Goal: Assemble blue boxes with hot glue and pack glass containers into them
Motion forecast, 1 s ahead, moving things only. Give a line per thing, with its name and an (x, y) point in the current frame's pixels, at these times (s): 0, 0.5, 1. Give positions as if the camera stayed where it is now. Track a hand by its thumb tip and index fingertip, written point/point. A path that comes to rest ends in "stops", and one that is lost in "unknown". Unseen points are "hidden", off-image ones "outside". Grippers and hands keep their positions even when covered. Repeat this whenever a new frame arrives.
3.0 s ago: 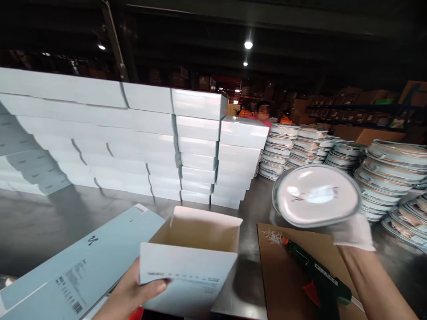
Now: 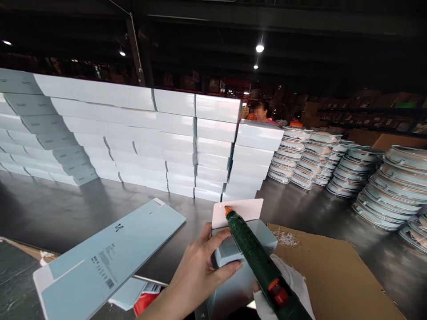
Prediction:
light blue cardboard box: (239, 262) (235, 259) (230, 258)
left hand: (236, 262)/(236, 236) (224, 254)/(226, 232) (212, 268)/(221, 239)

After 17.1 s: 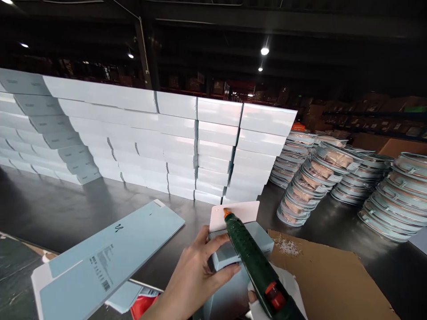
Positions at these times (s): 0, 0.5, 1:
green hot glue gun: hidden (311, 282) (325, 287)
left hand: (233, 264)/(236, 240) (223, 261)/(227, 239) (215, 275)/(224, 245)

